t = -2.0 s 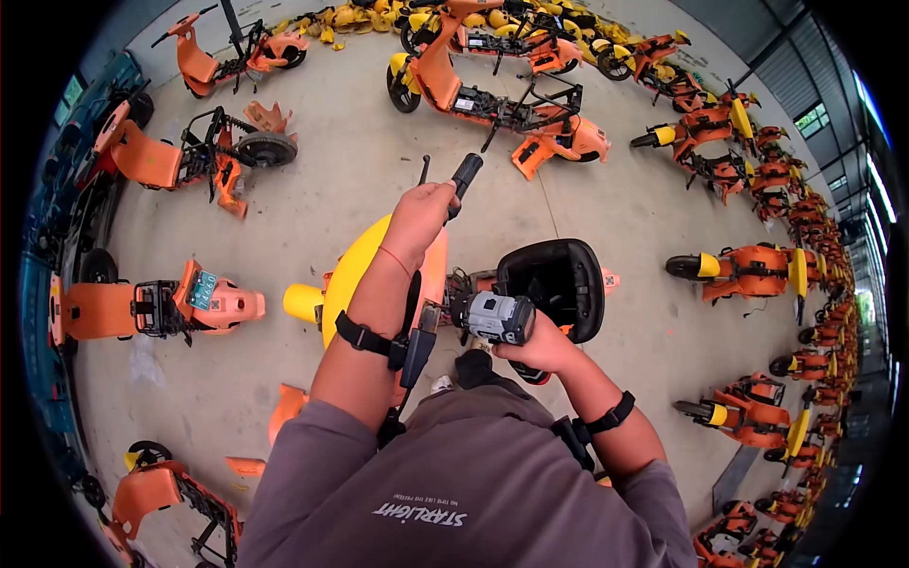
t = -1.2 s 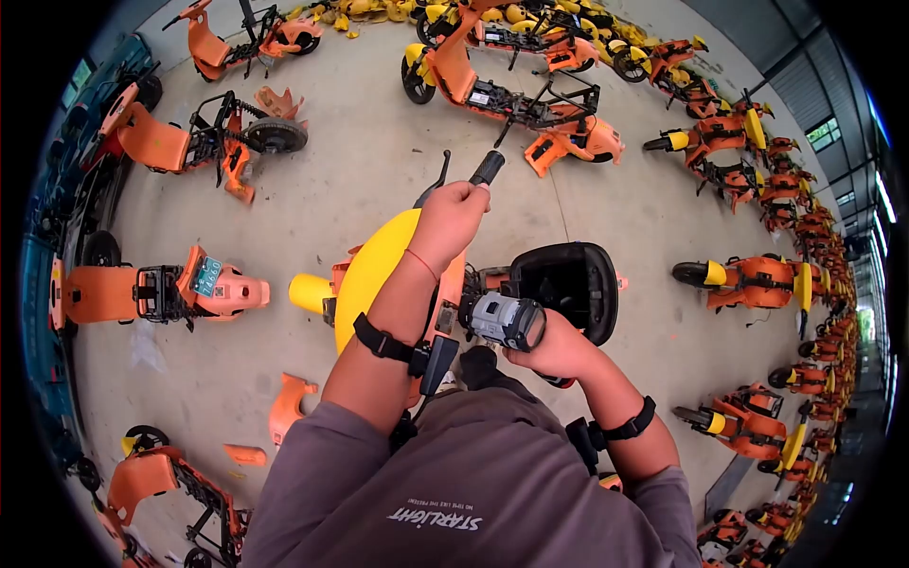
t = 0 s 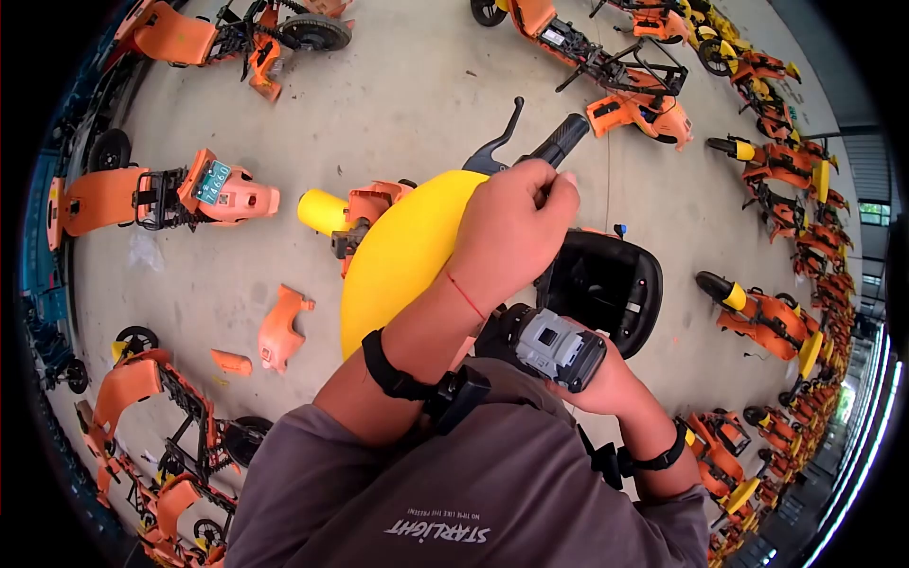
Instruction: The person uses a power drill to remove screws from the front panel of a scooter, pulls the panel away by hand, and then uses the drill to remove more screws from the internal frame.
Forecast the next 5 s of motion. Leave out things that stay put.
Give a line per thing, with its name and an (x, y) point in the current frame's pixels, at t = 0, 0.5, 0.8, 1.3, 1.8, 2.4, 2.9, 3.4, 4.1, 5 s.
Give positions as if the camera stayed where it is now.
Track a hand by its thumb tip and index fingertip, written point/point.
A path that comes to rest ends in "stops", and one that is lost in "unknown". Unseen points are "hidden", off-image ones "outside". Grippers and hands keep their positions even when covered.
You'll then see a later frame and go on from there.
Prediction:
grey and black cordless power drill: (554, 348) (556, 348) (552, 353) (548, 355) (542, 357) (553, 348) (595, 398) (578, 421) (523, 452) (528, 451)
left hand: (570, 179)/(555, 208) (523, 137)/(533, 173) (526, 141)/(535, 175) (530, 145)/(535, 179) (535, 153)/(542, 186) (571, 161)/(558, 190) (604, 260)/(575, 262) (595, 283)/(568, 276) (587, 268)/(580, 262) (576, 255)/(575, 252)
right hand: (548, 381)/(541, 325) (545, 384)/(537, 330) (546, 378)/(539, 324) (539, 373)/(535, 318) (555, 364)/(532, 303) (592, 343)/(551, 310) (586, 425)/(598, 384) (569, 439)/(574, 427) (518, 467)/(516, 465) (519, 463)/(522, 463)

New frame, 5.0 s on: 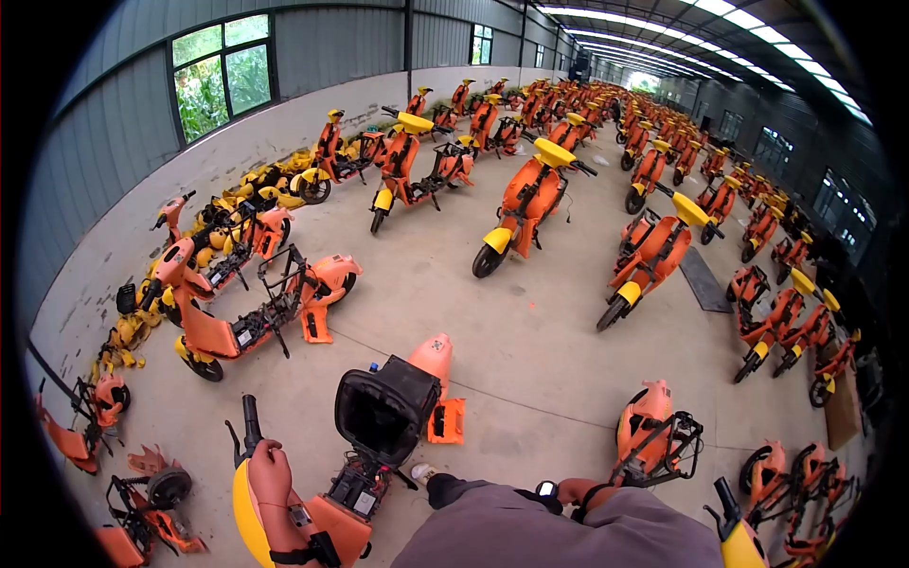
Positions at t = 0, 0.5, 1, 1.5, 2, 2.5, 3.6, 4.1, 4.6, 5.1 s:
grey and black cordless power drill: (547, 491) (544, 489) (541, 489) (540, 494) (535, 497) (541, 500) (545, 501) (530, 479) (514, 455) (498, 429)
left hand: (273, 446)/(276, 444) (274, 445)/(277, 443) (259, 444)/(261, 440) (259, 444)/(261, 441) (300, 431)/(304, 429) (301, 411)/(305, 407) (222, 504)/(224, 498) (205, 563)/(203, 552) outside (278, 521)/(273, 520)
right hand: (556, 502)/(563, 498) (552, 501)/(560, 497) (550, 501)/(557, 495) (548, 507)/(558, 501) (542, 510)/(549, 506) (555, 510)/(556, 508) (556, 511)/(559, 509) (555, 490)/(555, 483) (548, 472)/(548, 466) (506, 440)/(508, 437)

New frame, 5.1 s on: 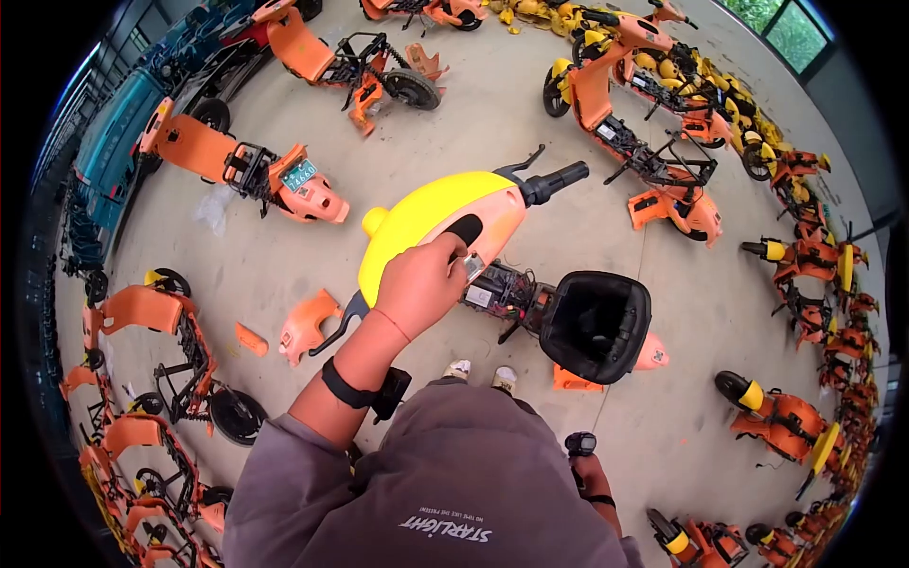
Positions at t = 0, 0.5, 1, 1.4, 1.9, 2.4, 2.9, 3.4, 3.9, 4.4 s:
grey and black cordless power drill: (579, 446) (573, 455) (567, 463) (578, 443) (558, 480) (537, 467) (515, 478) (524, 490) (570, 429) (612, 435)
left hand: (462, 256)/(459, 247) (469, 257)/(461, 244) (466, 249)/(461, 239) (447, 233)/(446, 224) (453, 244)/(457, 246) (475, 249)/(471, 249) (619, 321)/(617, 317) (590, 290)/(595, 297) (555, 285)/(564, 284) (560, 300)/(572, 297)
right hand: (568, 456)/(569, 456) (550, 481)/(552, 482) (558, 473)/(560, 470) (572, 455)/(575, 449) (552, 491)/(552, 490) (527, 479)/(527, 478) (503, 490)/(502, 491) (512, 502)/(512, 502) (553, 456)/(557, 443) (582, 446)/(590, 425)

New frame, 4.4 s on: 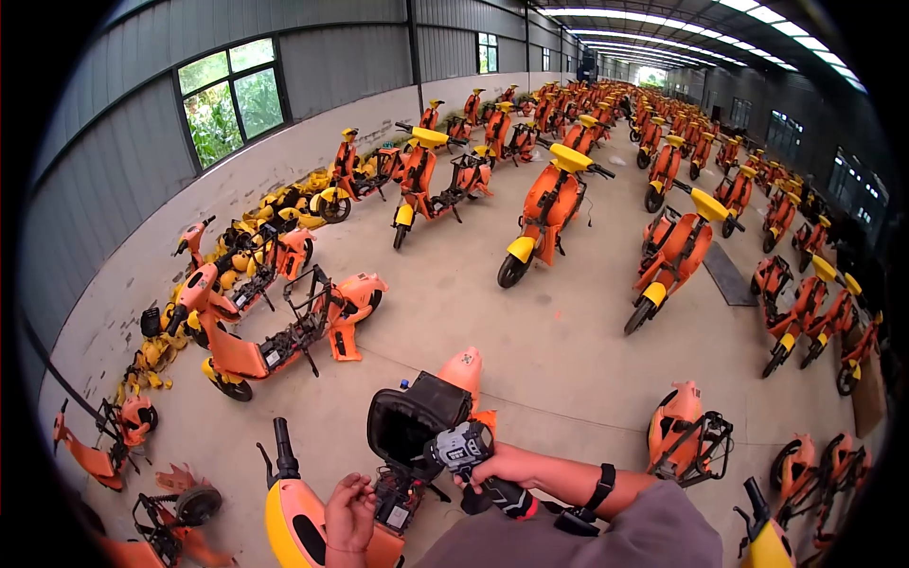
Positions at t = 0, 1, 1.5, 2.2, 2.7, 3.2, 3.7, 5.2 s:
grey and black cordless power drill: (466, 450) (469, 473) (451, 467) (447, 482) (452, 487) (445, 485) (456, 487) (456, 477)
left hand: (355, 481)/(355, 471) (398, 481)/(401, 467) (390, 482)/(396, 475) (396, 497)/(404, 480) (396, 498)/(404, 484) (397, 502)/(404, 481) (405, 501)/(410, 478) (401, 484)/(396, 476)
right hand: (472, 476)/(455, 468) (483, 492)/(469, 475) (467, 488)/(456, 475) (465, 501)/(454, 488) (474, 506)/(456, 491) (469, 505)/(452, 491) (478, 508)/(459, 500) (469, 497)/(456, 483)

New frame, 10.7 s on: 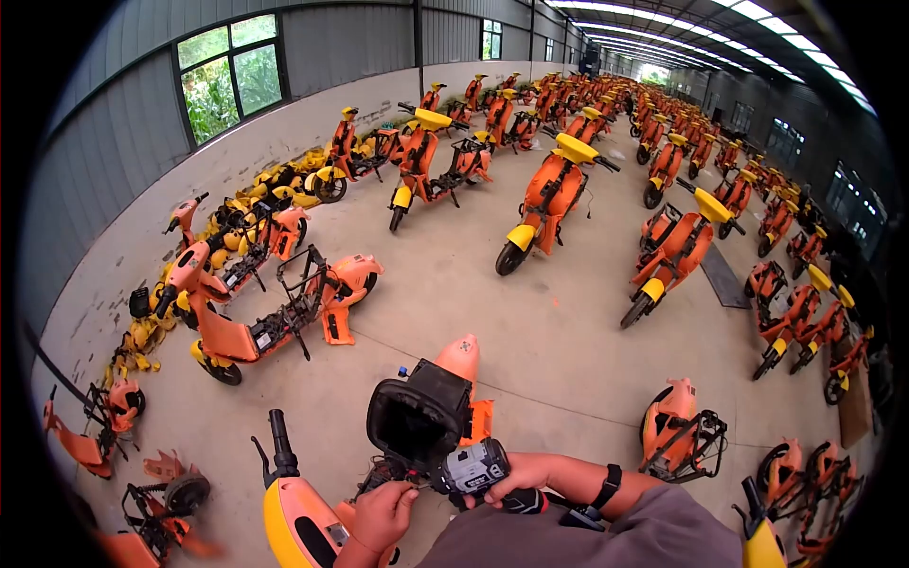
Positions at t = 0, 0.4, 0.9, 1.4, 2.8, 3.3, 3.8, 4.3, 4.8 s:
grey and black cordless power drill: (476, 470) (476, 471) (466, 463) (463, 466) (476, 476) (477, 479) (473, 478) (465, 471) (458, 470)
right hand: (492, 497)/(464, 488) (492, 497)/(461, 488) (480, 488)/(452, 473) (475, 490)/(452, 476) (490, 503)/(456, 484) (490, 508)/(454, 488) (487, 504)/(457, 490) (479, 498)/(450, 486) (474, 496)/(449, 486)

